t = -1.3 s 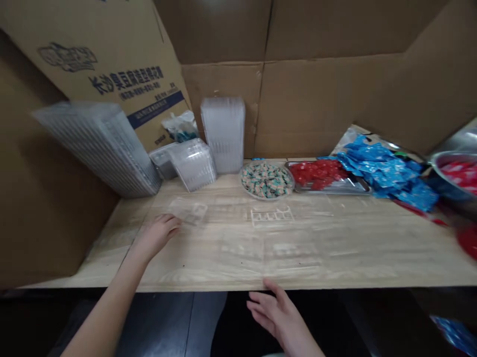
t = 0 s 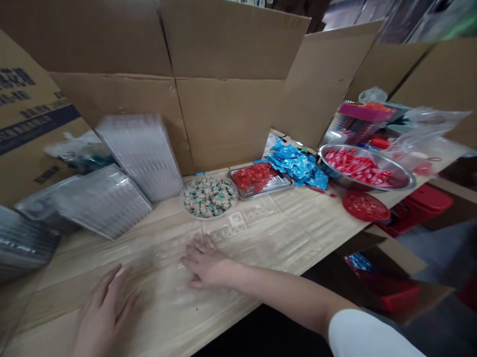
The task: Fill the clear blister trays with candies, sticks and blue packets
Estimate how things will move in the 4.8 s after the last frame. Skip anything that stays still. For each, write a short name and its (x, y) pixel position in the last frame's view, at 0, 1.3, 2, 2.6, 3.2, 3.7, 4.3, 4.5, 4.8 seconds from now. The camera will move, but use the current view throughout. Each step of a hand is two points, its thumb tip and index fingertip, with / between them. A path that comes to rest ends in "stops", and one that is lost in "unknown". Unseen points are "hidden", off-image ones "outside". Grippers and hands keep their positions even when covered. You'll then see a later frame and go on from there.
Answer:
clear blister tray: hidden hidden hidden (97, 180) (84, 268) outside outside outside outside
clear blister tray: hidden hidden hidden (90, 182) (51, 279) outside outside outside (98, 339)
left hand: (131, 291)/(127, 267) (204, 270)/(191, 245) (180, 282)/(178, 255) (97, 186)/(97, 188) (62, 271)/(71, 268) outside outside outside outside
right hand: (187, 287)/(182, 259) (246, 252)/(237, 233) (289, 236)/(284, 219) (184, 230)/(175, 233) (58, 249)/(67, 252) outside outside outside outside/(126, 343)

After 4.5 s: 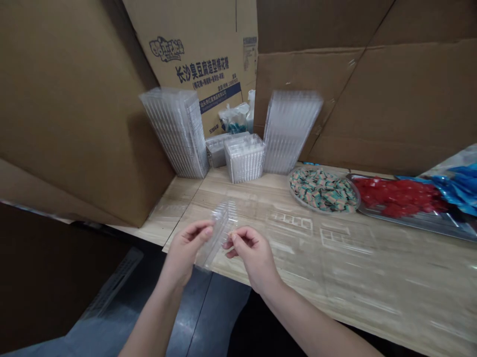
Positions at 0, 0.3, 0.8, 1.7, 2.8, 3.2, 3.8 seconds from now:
clear blister tray: (212, 236) (181, 205) (189, 205) hidden (200, 215) stops
clear blister tray: (226, 226) (241, 234) (241, 233) (239, 232) (239, 232) (239, 232) hidden
left hand: (209, 229)/(209, 223) (190, 227)/(191, 221) (196, 219)/(199, 215) (179, 211)/(175, 204) (223, 128)/(229, 108) (230, 136)/(227, 127) (244, 225)/(243, 208)
right hand: (231, 233)/(232, 238) (250, 252)/(248, 249) (229, 240)/(229, 214) (230, 202)/(238, 194) (300, 263)/(293, 245) unknown

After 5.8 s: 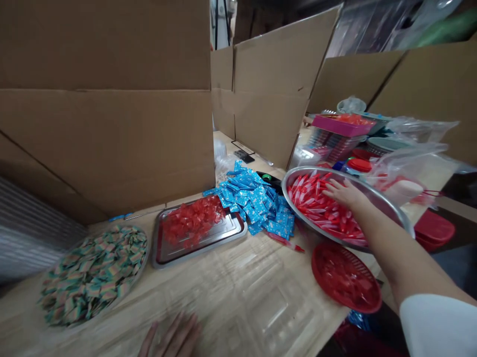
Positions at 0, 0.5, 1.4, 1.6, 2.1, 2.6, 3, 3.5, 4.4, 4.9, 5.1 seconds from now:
bunch of red sticks: hidden (353, 207) outside outside outside outside outside outside outside outside outside
right hand: (335, 193)/(323, 194) (342, 200)/(337, 190) outside/(121, 332) outside/(106, 329) outside/(93, 355) (279, 251)/(275, 242) (289, 243)/(289, 241) outside/(204, 356) outside outside outside

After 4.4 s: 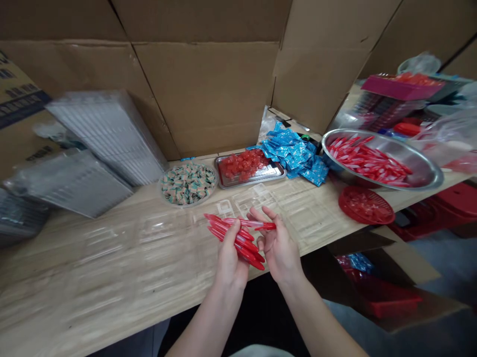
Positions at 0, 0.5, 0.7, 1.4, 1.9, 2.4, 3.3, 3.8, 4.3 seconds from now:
bunch of red sticks: (235, 240) (236, 238) (235, 238) (260, 232) (304, 254) (266, 254) (239, 237) (221, 233) (182, 253)
red stick: (253, 225) (250, 228) (256, 232) (297, 199) stops
red stick: hidden hidden hidden hidden hidden hidden (250, 223) (258, 210) (260, 208)
left hand: (238, 220)/(239, 220) (244, 224)/(244, 223) (249, 226)/(247, 228) (276, 230)/(270, 223) (322, 252)/(315, 241) (283, 243)/(276, 240) (249, 221)/(242, 221) (224, 218)/(223, 215) (181, 236)/(180, 230)
right hand: (276, 214)/(263, 208) (270, 232)/(260, 224) (273, 231)/(256, 233) (307, 195)/(302, 191) (306, 233)/(296, 232) (334, 227)/(328, 225) (259, 226)/(252, 222) (262, 210)/(252, 202) (223, 225)/(218, 223)

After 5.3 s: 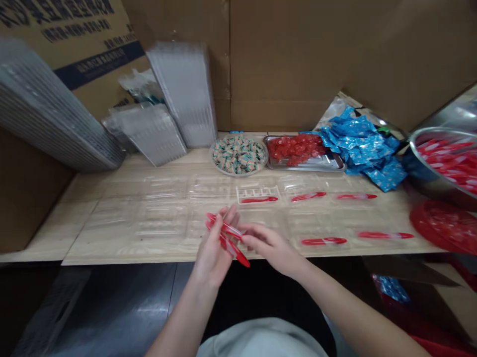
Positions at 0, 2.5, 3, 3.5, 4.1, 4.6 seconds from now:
red stick: (233, 231) (268, 241) stops
bunch of red sticks: hidden hidden outside (457, 146) (248, 195) (187, 214)
right hand: (247, 237)/(239, 231) (459, 193)/(450, 172) (461, 161)/(470, 159) (455, 122)/(440, 127) (246, 175)/(242, 183) (194, 192)/(193, 198)

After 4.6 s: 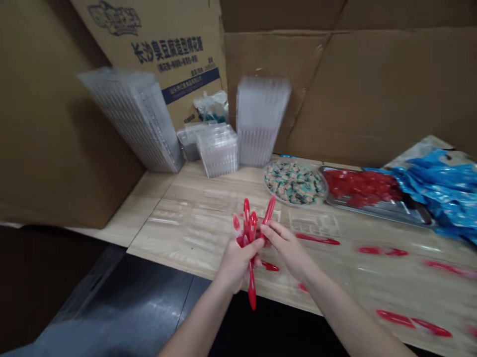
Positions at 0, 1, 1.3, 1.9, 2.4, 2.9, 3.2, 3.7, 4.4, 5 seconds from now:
bunch of red sticks: (250, 243) (150, 261) (146, 270) (137, 269) (114, 239) (159, 229) (158, 232) (206, 242) (254, 294) (387, 307)
red stick: (267, 218) (214, 203) stops
red stick: hidden (211, 227) (204, 244) (200, 234) stops
red stick: hidden hidden hidden (169, 245) (165, 223) (158, 223) (154, 223) (154, 223) (154, 223) hidden
left hand: (264, 238)/(262, 234) (163, 245)/(168, 242) (152, 257)/(158, 251) (154, 258)/(162, 252) (127, 225)/(128, 223) (159, 230)/(168, 223) (166, 230)/(169, 223) (206, 242)/(212, 235) (243, 281)/(268, 271) (407, 295)/(380, 278)
right hand: (264, 223)/(257, 226) (199, 228)/(202, 225) (198, 250)/(199, 249) (192, 244)/(187, 231) (164, 225)/(165, 219) (219, 257)/(212, 243) (277, 279)/(270, 263) (265, 244)/(268, 228) (351, 328)/(348, 301) (447, 349)/(442, 309)

